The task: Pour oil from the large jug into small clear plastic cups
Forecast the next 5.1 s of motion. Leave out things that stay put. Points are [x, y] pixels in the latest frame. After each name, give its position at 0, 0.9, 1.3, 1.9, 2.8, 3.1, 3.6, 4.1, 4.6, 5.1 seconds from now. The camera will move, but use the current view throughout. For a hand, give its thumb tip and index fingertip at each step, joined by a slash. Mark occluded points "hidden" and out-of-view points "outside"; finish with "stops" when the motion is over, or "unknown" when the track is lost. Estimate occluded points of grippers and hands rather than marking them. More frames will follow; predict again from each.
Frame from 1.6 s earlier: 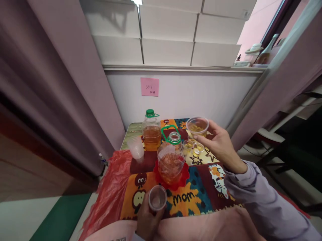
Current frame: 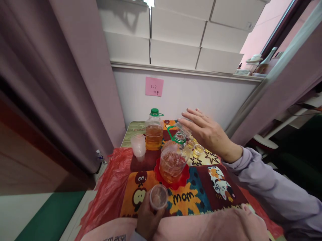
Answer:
stack of clear plastic cups: [158, 198] [163, 204] [159, 196] [160, 196] [160, 197] [160, 197] [160, 197] [161, 198] [161, 202] [157, 196]
small clear plastic cup: [185, 127] [168, 200] hidden hidden hidden hidden hidden hidden hidden hidden
small clear plastic cup: [198, 151] [198, 151] [198, 151] [207, 146] [191, 127] [189, 127] [187, 128] [217, 148] [174, 196] hidden
left hand: [162, 203]/[157, 190] [168, 208]/[162, 192] [163, 200]/[155, 189] [163, 201]/[157, 192] [163, 205]/[159, 196] [163, 205]/[160, 196] [163, 205]/[159, 190] [165, 204]/[159, 190] [167, 208]/[161, 193] [163, 201]/[155, 190]
right hand: [192, 128]/[177, 121] [169, 227]/[173, 188] [199, 153]/[206, 149] [201, 148]/[206, 144] [195, 133]/[188, 119] [195, 131]/[187, 117] [193, 129]/[181, 119] [200, 154]/[216, 133] [172, 209]/[178, 180] [197, 163]/[201, 155]

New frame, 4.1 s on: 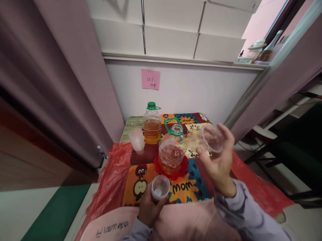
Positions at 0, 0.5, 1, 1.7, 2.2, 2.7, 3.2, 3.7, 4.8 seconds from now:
small clear plastic cup: [212, 140] [171, 187] hidden hidden hidden hidden hidden hidden hidden
small clear plastic cup: [188, 139] [188, 139] [188, 139] [191, 139] [192, 120] [188, 119] [186, 119] [182, 120] [165, 189]
right hand: [196, 147]/[212, 125] [170, 198]/[176, 172] [195, 155]/[199, 147] [187, 142]/[192, 140] [188, 127]/[189, 113] [190, 126]/[184, 112] [192, 123]/[183, 109] [191, 122]/[178, 112] [164, 218]/[168, 175]

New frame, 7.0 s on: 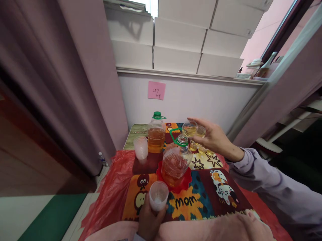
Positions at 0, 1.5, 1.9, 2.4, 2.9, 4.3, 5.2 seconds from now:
stack of clear plastic cups: [158, 196] [166, 201] [165, 203] [158, 195] [157, 196] [158, 194] [164, 200]
small clear plastic cup: [193, 130] [197, 170] [175, 196] hidden hidden hidden hidden
small clear plastic cup: hidden hidden hidden hidden hidden [215, 140] [171, 194]
left hand: [163, 203]/[156, 194] [168, 211]/[162, 194] [170, 211]/[162, 195] [164, 203]/[155, 196] [163, 201]/[153, 195] [164, 201]/[156, 195] [169, 207]/[161, 194]
right hand: [191, 136]/[186, 120] [193, 176]/[204, 148] [167, 214]/[174, 180] [215, 152]/[222, 147] [209, 147]/[215, 146] [212, 144]/[207, 137] [171, 225]/[175, 183]

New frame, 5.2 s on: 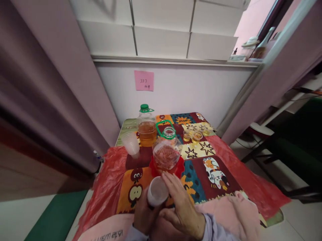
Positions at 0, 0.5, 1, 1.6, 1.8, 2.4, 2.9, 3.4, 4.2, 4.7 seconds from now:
stack of clear plastic cups: [157, 193] [150, 188] [151, 187] [153, 188] stops
small clear plastic cup: [197, 137] [197, 137] [198, 138] [195, 123] [186, 122] [181, 123] [181, 123] [179, 123] [175, 123] [167, 124]
left hand: [161, 199]/[154, 187] [157, 194]/[148, 189] [156, 193]/[148, 188] [156, 194]/[149, 187] [156, 195]/[149, 186] [157, 197]/[151, 187] [157, 196]/[151, 187] [158, 196]/[152, 187] [157, 197]/[152, 189] [158, 198]/[152, 190]
right hand: [159, 219]/[164, 178] [197, 140]/[204, 136] [194, 137]/[198, 135] [189, 129]/[191, 119] [181, 130]/[183, 118] [179, 131]/[178, 118] [181, 130]/[178, 117] [184, 128]/[176, 115] [182, 126]/[170, 114] [177, 125]/[159, 124]

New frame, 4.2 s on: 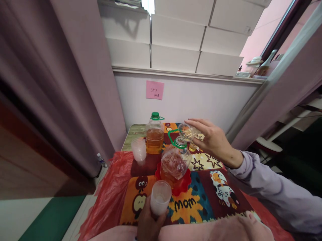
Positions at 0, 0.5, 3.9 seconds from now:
right hand: [195, 135]/[183, 123] [190, 134]/[174, 131] [217, 138]/[224, 134]

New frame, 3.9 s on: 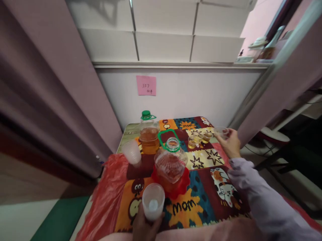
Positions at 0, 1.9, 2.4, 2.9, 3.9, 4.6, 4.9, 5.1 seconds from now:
small clear plastic cup: [207, 137] hidden [215, 132] [191, 135] [184, 133] [182, 134] [180, 134] [178, 135]

